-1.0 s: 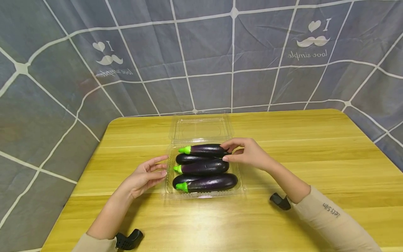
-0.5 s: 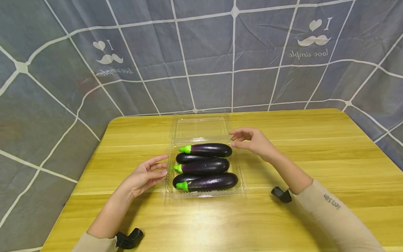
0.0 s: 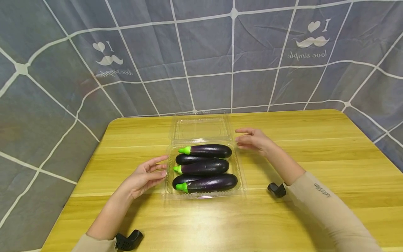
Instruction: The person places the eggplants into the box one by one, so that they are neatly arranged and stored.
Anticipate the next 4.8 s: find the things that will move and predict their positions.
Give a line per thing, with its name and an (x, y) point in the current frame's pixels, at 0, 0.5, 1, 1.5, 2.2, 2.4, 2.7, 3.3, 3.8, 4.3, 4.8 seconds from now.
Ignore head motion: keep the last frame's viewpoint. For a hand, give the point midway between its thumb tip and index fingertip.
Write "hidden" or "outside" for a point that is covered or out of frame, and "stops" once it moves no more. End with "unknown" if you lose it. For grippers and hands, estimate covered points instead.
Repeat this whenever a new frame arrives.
clear plastic clamshell box: (203, 157) (203, 157) (203, 157) (202, 155) (202, 155) (203, 156) (202, 161) (204, 166) stops
left hand: (164, 165) (164, 165) (164, 165) (164, 165) (165, 162) (163, 158) (158, 154) (163, 160) (163, 161) (163, 162) (163, 172)
right hand: (235, 136) (233, 138) (232, 138) (231, 137) (232, 140) (232, 141) (233, 142) (238, 148) (236, 142) (239, 150) (242, 165)

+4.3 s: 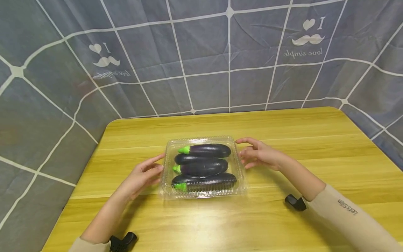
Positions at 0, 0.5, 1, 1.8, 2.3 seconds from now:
left hand: (161, 162) (162, 172) stops
right hand: (237, 149) (240, 164) (238, 171) stops

